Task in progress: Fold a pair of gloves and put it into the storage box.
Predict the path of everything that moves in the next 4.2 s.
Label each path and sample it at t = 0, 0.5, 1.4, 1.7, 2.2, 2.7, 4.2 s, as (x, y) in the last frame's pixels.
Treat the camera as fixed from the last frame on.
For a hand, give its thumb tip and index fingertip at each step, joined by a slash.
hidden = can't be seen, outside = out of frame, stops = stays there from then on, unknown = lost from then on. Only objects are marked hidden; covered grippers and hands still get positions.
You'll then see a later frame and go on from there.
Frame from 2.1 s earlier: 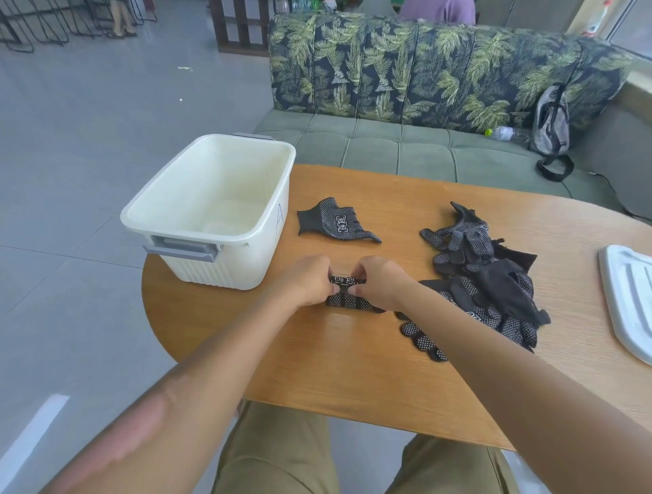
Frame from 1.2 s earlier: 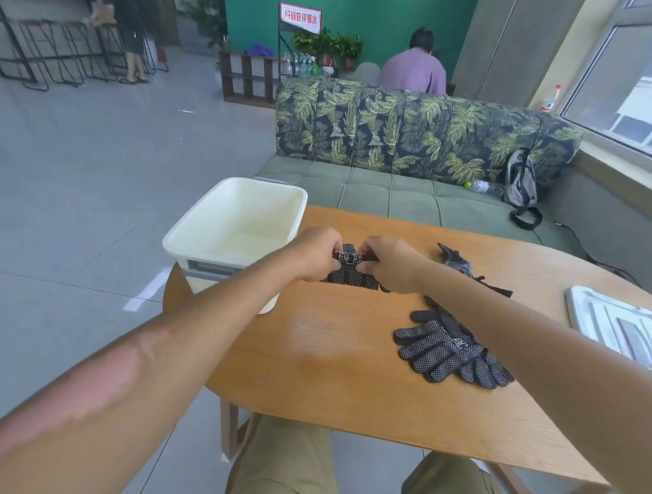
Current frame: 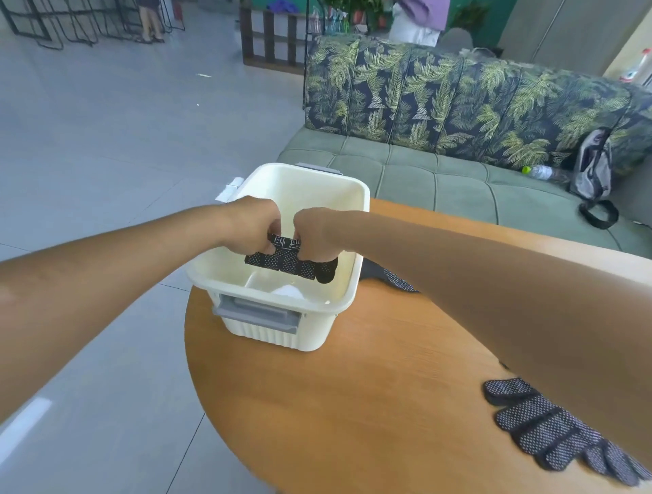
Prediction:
folded pair of black dotted gloves: (288, 259) (281, 293) (287, 289) stops
black dotted glove: (614, 374) (614, 374) (614, 374) (614, 374) (611, 370) (607, 366) (421, 376)
left hand: (273, 249)/(276, 241) (270, 287)/(267, 275) (340, 235)/(307, 225) (442, 242)/(405, 230) (445, 393)/(432, 372) (433, 406)/(420, 374) (367, 371)/(371, 343)
right hand: (305, 244)/(313, 251) (291, 291)/(294, 286) (348, 221)/(347, 218) (470, 232)/(465, 234) (587, 368)/(588, 360) (645, 348)/(640, 341) (422, 433)/(426, 396)

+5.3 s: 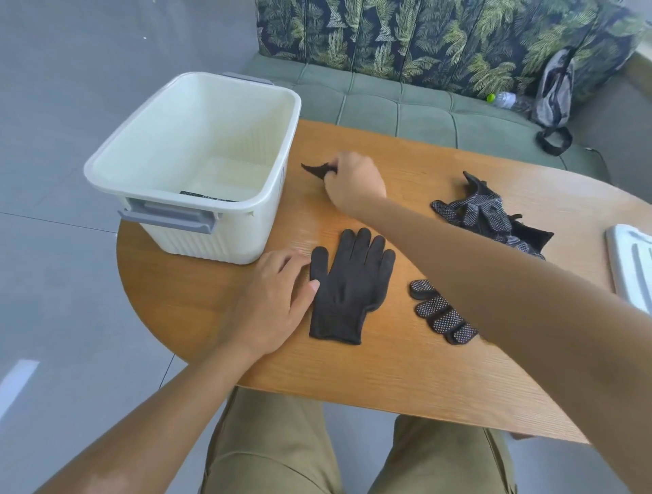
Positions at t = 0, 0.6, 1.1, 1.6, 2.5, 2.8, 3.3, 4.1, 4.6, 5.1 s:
black dotted glove: (349, 285) (349, 285) (349, 285) (349, 285) (349, 285) (349, 285) (343, 314) (357, 294) (358, 289) (356, 285)
black dotted glove: (323, 171) (373, 169) (366, 177) (362, 207) (354, 276) (353, 281) (355, 282) (358, 284) (359, 280) (356, 278)
left hand: (312, 278)/(311, 259) (312, 283)/(308, 259) (311, 282)/(308, 258) (312, 282)/(309, 261) (309, 287)/(323, 257) (310, 289)/(325, 270) (304, 314)/(340, 298) (340, 311)/(335, 312) (341, 294)/(330, 291) (350, 318)/(339, 296)
right hand: (339, 174)/(332, 176) (395, 127)/(401, 142) (385, 151)/(390, 164) (391, 188)/(393, 195) (365, 311)/(357, 305) (349, 336)/(345, 316) (363, 329)/(363, 323) (371, 320)/(380, 322) (374, 310)/(387, 294) (372, 316)/(371, 302)

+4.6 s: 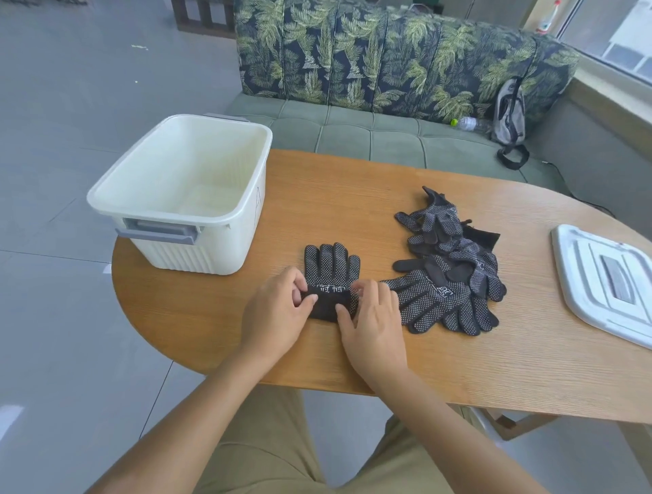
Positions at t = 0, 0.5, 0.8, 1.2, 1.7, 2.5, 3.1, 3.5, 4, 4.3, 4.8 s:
black dotted glove: (329, 290) (327, 287) (325, 286) (323, 280) (323, 278) (323, 286) (321, 276) (323, 279) (326, 236) (300, 187) (208, 168)
black dotted glove: (330, 283) (328, 281) (326, 281) (323, 277) (323, 275) (323, 284) (321, 274) (323, 277) (326, 234) (300, 184) (207, 166)
left hand: (313, 295)/(302, 292) (322, 315)/(312, 297) (314, 310)/(313, 293) (316, 287)/(300, 273) (308, 277)/(308, 273) (317, 298)/(307, 281) (314, 270)/(304, 258) (316, 269)/(316, 258) (317, 224)/(320, 220) (284, 175)/(290, 167) (194, 158)/(200, 149)
right hand: (341, 306)/(353, 292) (341, 312)/(341, 301) (342, 309)/(342, 299) (339, 285)/(343, 288) (335, 279)/(342, 270) (337, 300)/(338, 282) (323, 269)/(331, 254) (323, 272)/(325, 257) (330, 230)/(330, 217) (304, 180)/(303, 161) (212, 158)/(216, 146)

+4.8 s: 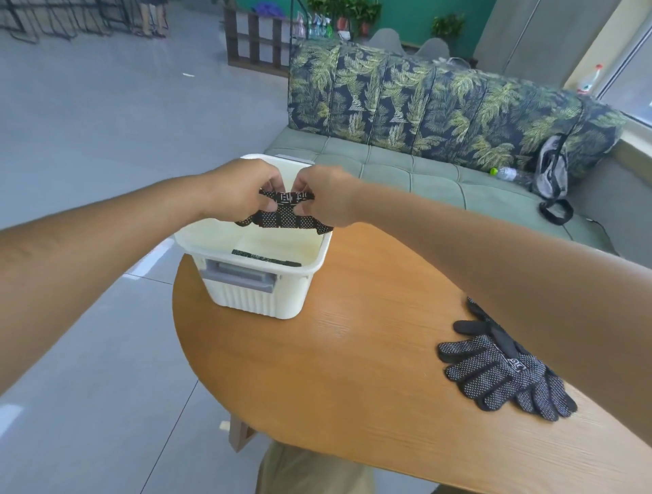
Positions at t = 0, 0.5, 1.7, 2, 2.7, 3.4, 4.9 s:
black dotted glove: (287, 213) (273, 232) (269, 248) stops
black dotted glove: (287, 211) (273, 231) (269, 248) stops
black dotted glove: (494, 369) (494, 369) (494, 369) (494, 369) (494, 369) (500, 336) (450, 214)
left hand: (275, 202)/(280, 194) (263, 225)/(269, 221) (292, 213)/(289, 208) (352, 229)/(341, 228) (385, 339)/(371, 341) (360, 331)/(350, 340) (362, 330)/(349, 339)
right hand: (294, 205)/(296, 191) (284, 226)/(285, 224) (322, 200)/(319, 201) (400, 241)/(391, 245) (519, 349)/(504, 326) (521, 290)/(515, 289) (469, 184)/(467, 179)

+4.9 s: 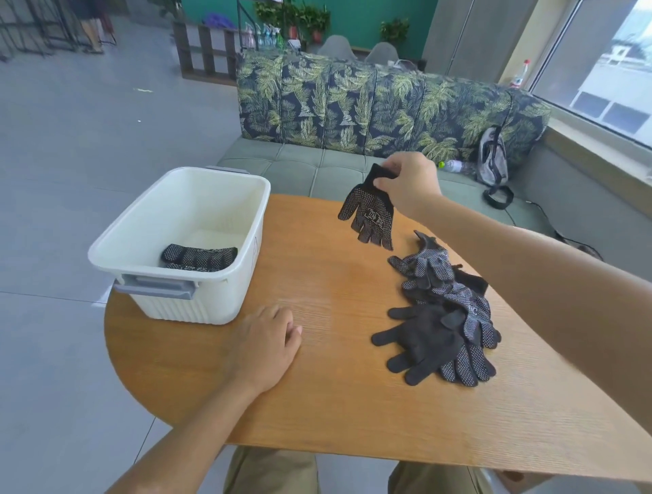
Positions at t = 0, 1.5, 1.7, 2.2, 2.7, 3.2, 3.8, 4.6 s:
black dotted glove: (371, 209) (343, 313) stops
black dotted glove: (423, 341) (423, 341) (426, 341) (428, 340) (432, 293) (420, 285) (361, 212) (338, 290)
right hand: (381, 179)/(380, 175) (446, 312)/(451, 315) (448, 313)/(450, 311) (435, 314)/(440, 306) (418, 283)/(431, 279) (433, 281)/(415, 259) (371, 191)/(363, 173) (352, 318)/(344, 310)

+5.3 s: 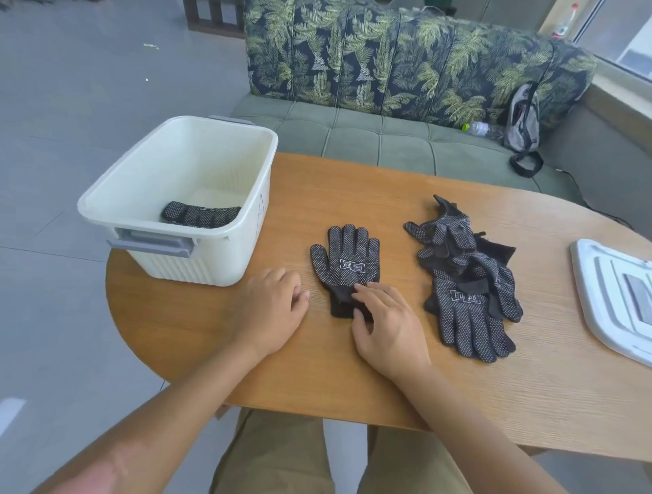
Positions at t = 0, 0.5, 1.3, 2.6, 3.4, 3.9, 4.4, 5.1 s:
black dotted glove: (342, 308) (354, 305) (354, 291) (368, 296) (367, 301) (368, 298) (373, 311) (375, 298)
black dotted glove: (348, 269) (350, 272) (355, 283) (361, 288) (362, 297) (364, 293) (372, 306) (374, 296)
left hand: (307, 292)/(292, 298) (328, 305)/(342, 297) (354, 305)/(343, 290) (350, 310)/(355, 298) (349, 301)/(349, 299) (352, 306)/(350, 289) (355, 330)/(358, 307) (368, 286)/(363, 276)
right hand: (359, 312)/(356, 297) (387, 307)/(374, 293) (375, 305)/(377, 302) (389, 311)/(385, 303) (389, 307)/(386, 305) (379, 322)/(375, 297) (383, 334)/(383, 308) (387, 294)/(393, 285)

